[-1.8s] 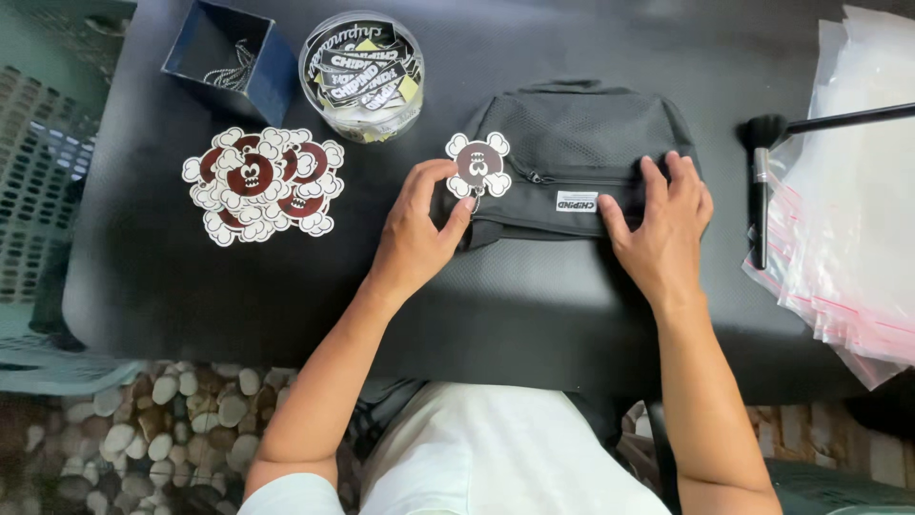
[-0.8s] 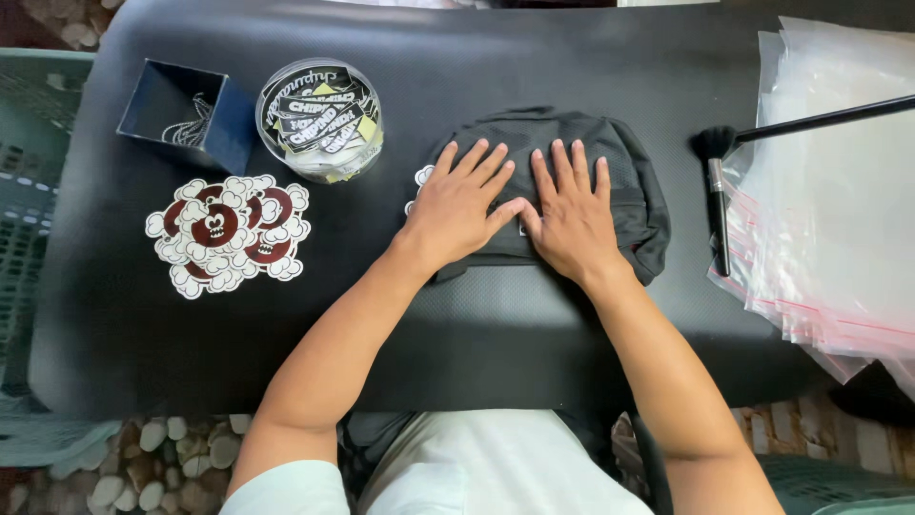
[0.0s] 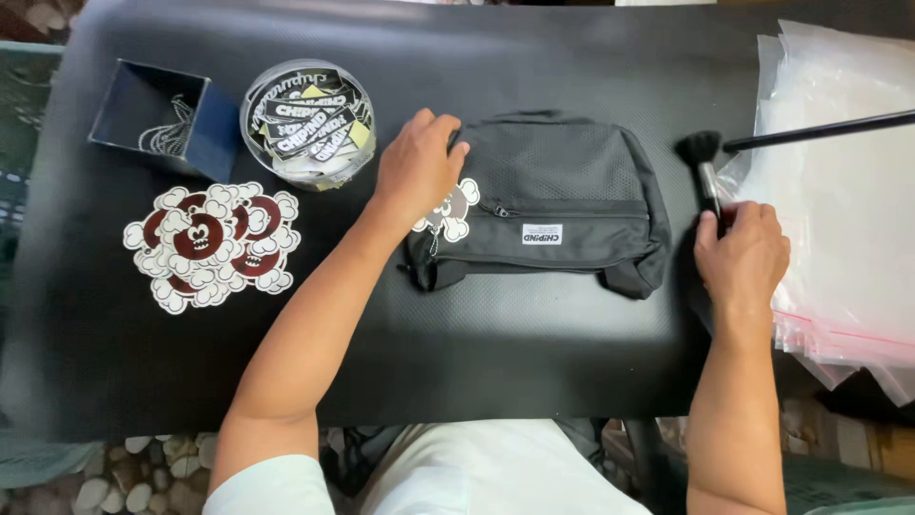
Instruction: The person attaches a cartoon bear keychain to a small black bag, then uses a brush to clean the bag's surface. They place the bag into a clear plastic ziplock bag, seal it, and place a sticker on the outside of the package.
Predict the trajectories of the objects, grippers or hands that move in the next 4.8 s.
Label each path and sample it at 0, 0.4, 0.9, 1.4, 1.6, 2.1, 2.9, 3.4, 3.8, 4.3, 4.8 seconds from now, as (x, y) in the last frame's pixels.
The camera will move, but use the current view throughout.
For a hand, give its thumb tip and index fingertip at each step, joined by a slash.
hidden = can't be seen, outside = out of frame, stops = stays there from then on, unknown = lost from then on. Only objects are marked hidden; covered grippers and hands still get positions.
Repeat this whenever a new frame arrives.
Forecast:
black makeup brush: (711, 193) (609, 165) (705, 189) (644, 248) (645, 270) (666, 218) (554, 211) (604, 264) (734, 254) (747, 270) (696, 179)
left hand: (463, 146)/(456, 129) (466, 145)/(465, 125) (468, 150)/(464, 127) (471, 153)/(462, 124) (475, 157)/(460, 119) (473, 157)/(459, 124) (445, 180)/(434, 156) (470, 168)/(451, 125) (516, 269)/(518, 232) (518, 258)/(513, 252) (537, 316)/(528, 255)
right hand: (711, 215)/(727, 217) (635, 209)/(642, 163) (714, 228)/(723, 209) (682, 284)/(676, 269) (683, 306)/(672, 286) (689, 263)/(694, 245) (594, 241)/(582, 222) (653, 273)/(642, 270) (766, 288)/(759, 281) (789, 294)/(777, 294) (717, 194)/(710, 188)

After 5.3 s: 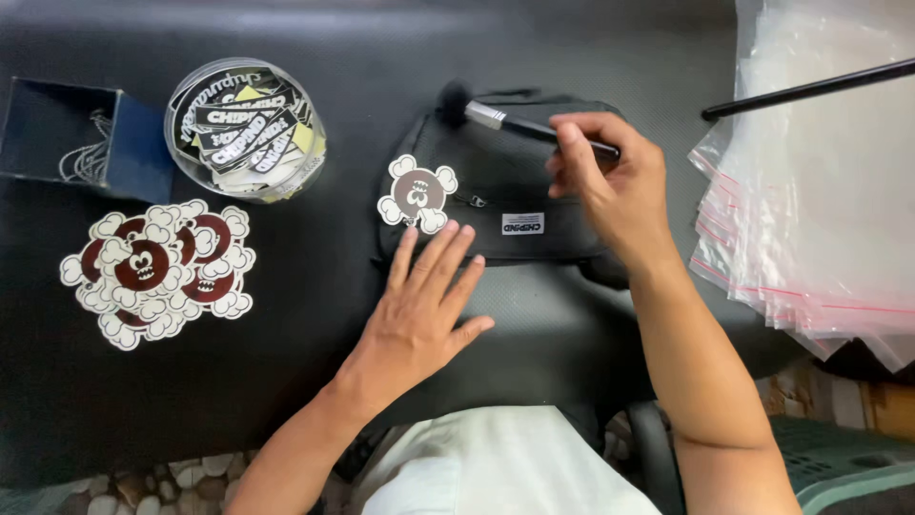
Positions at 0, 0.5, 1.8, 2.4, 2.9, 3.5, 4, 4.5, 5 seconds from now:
small black bag with cartoon tag: (518, 182) (519, 176) (518, 183) (518, 183) (544, 187) (567, 193) (509, 219) stops
black makeup brush: (528, 129) (487, 185) (688, 223) (700, 173) (708, 140) (842, 41) (640, 113) (621, 127) (585, 120)
left hand: (496, 316)/(481, 262) (449, 289)/(412, 222) (439, 284)/(404, 220) (446, 282)/(425, 227) (459, 275)/(444, 214) (474, 278)/(485, 262) (451, 271)/(454, 265) (446, 267)/(424, 258) (434, 268)/(452, 252)
right hand: (563, 128)/(552, 129) (538, 178)/(520, 179) (722, 267)/(717, 251) (671, 236)/(680, 205) (692, 223)/(725, 201) (910, 107)/(895, 19) (688, 114)/(671, 111) (660, 117)/(649, 125) (590, 143)/(585, 118)

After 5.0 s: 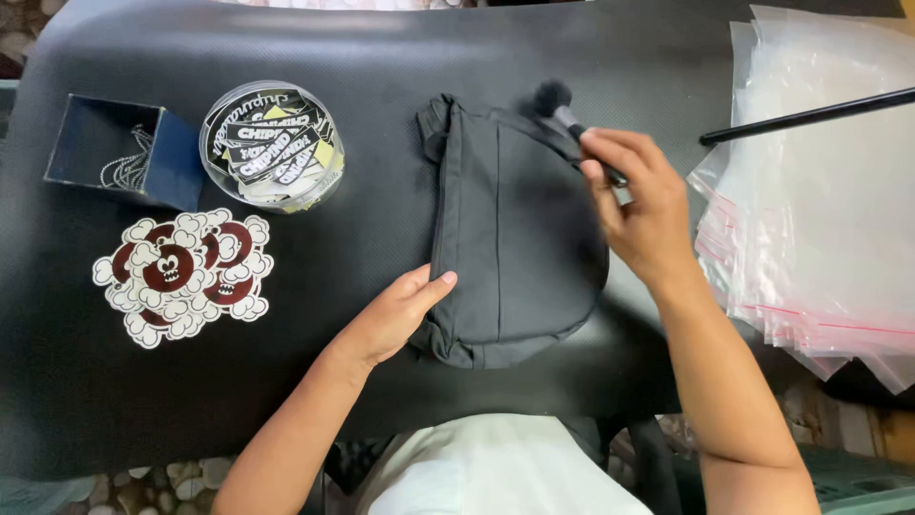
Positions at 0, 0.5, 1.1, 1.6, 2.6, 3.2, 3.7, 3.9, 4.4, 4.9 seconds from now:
small black bag with cartoon tag: (515, 232) (513, 229) (511, 235) (498, 183) (544, 268) (542, 221) (541, 220) (539, 232) (531, 237) (537, 230)
black makeup brush: (583, 140) (564, 129) (681, 235) (650, 309) (712, 258) (684, 179) (688, 156) (685, 158) (628, 177) (672, 237)
left hand: (441, 278)/(458, 263) (422, 280)/(436, 267) (467, 289)/(477, 274) (476, 222)/(444, 228) (471, 356)/(494, 314) (463, 284)/(431, 239) (461, 318)/(439, 264) (459, 313)/(458, 272) (472, 334)/(456, 292) (471, 364)/(522, 348)
right hand: (588, 161)/(583, 138) (602, 135)/(583, 128) (761, 238)/(723, 237) (725, 256)/(691, 282) (691, 277)/(708, 268) (662, 173)/(676, 166) (648, 132)/(672, 153) (695, 108)/(685, 130) (675, 178)/(645, 176) (733, 234)/(695, 233)

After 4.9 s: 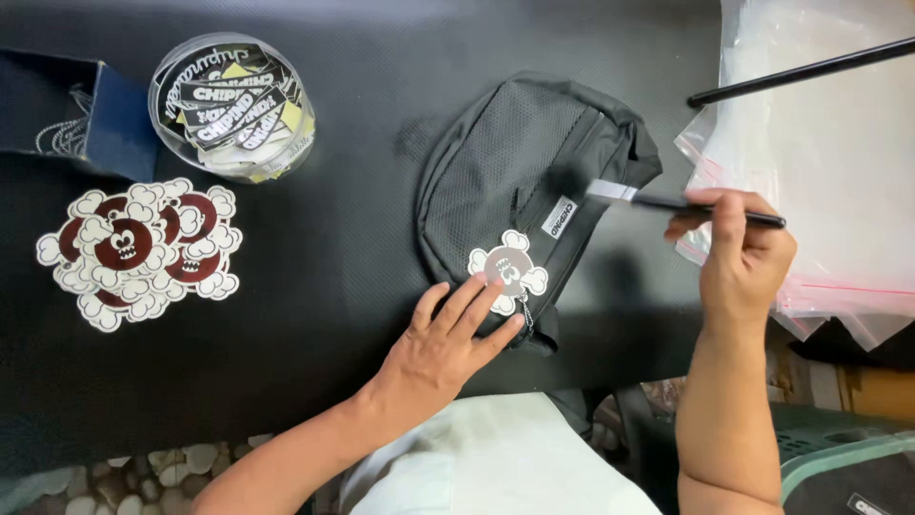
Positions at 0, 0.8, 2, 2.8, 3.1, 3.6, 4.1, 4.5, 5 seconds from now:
small black bag with cartoon tag: (529, 197) (502, 185) (506, 208) (511, 211) (515, 220) (497, 256) stops
black makeup brush: (665, 203) (671, 132) (565, 215) (693, 183) stops
left hand: (463, 337)/(516, 318) (388, 277)/(344, 227) (391, 205)/(372, 173) (383, 252)/(337, 200) (375, 226)/(350, 181) (446, 148)/(425, 101) (447, 152)/(434, 108) stops
right hand: (732, 194)/(692, 196) (618, 191)/(640, 189) (597, 242)/(582, 222) (668, 232)/(684, 206) (608, 255)/(645, 206) (718, 289)/(726, 289) (773, 274)/(794, 262) (798, 267)/(785, 261) (861, 258)/(864, 243)

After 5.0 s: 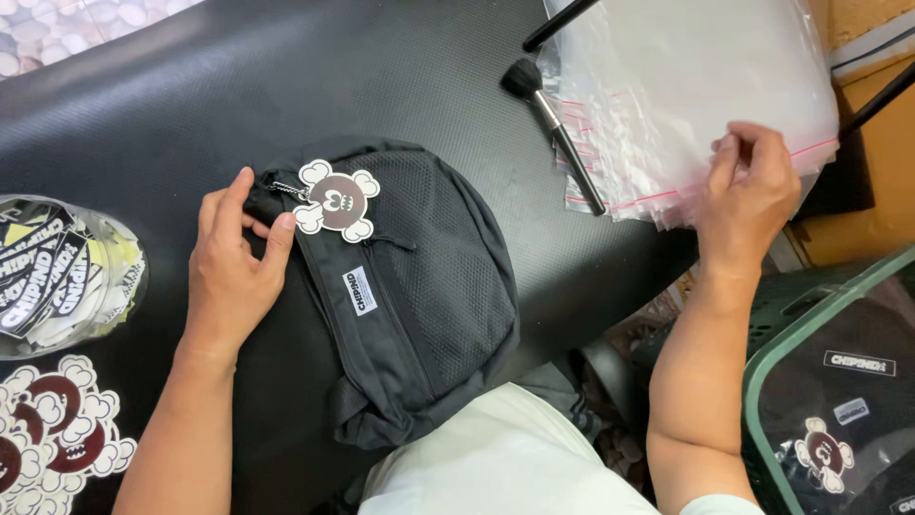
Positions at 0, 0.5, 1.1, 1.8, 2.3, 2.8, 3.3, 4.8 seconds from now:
small black bag with cartoon tag: (403, 286) (393, 291) (393, 291) (412, 273) (514, 280) (546, 297) (543, 293) (531, 279)
clear ziplock bag: (692, 93) (713, 95) (529, 241) (315, 162) (322, 146) (315, 168) (313, 151) (304, 119)
left hand: (286, 221)/(248, 173) (261, 209)/(198, 164) (500, 217)/(451, 179) (137, 66)/(187, 102) (180, 93)/(196, 106) (357, 219)/(312, 179) (375, 251)/(360, 271) (388, 189)/(384, 190)
right hand: (737, 145)/(733, 129) (826, 104)/(836, 88) (413, 344)/(409, 338) (477, 265)/(492, 212) (590, 274)/(602, 242) (612, 283)/(610, 271) (606, 282)/(605, 271) (592, 276)/(601, 258)

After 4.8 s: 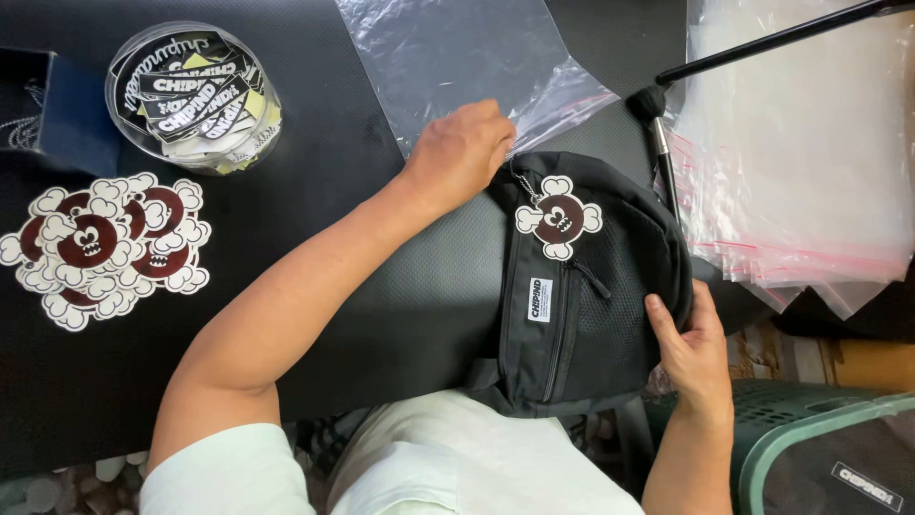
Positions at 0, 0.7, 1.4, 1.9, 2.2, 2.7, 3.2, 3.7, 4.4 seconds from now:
small black bag with cartoon tag: (586, 286) (583, 289) (582, 287) (582, 287) (570, 287) (508, 226) (490, 183) (491, 119) (479, 145)
clear ziplock bag: (469, 60) (467, 64) (469, 65) (483, 77) (484, 74) (483, 73) (482, 65) (483, 56) (468, 81)
left hand: (508, 148)/(503, 148) (491, 142)/(486, 149) (503, 143)/(504, 140) (497, 160)/(496, 154) (510, 169)/(509, 166) (502, 165)/(495, 179) (470, 167)/(469, 179) (447, 169)/(452, 174) (410, 202)/(416, 203)
right hand: (651, 297)/(665, 284) (650, 292)/(663, 273) (651, 295)/(663, 272) (648, 292)/(661, 270) (645, 291)/(657, 271) (604, 250)/(596, 230) (521, 307)/(554, 233) (529, 229)/(560, 193) (475, 269)/(471, 246)

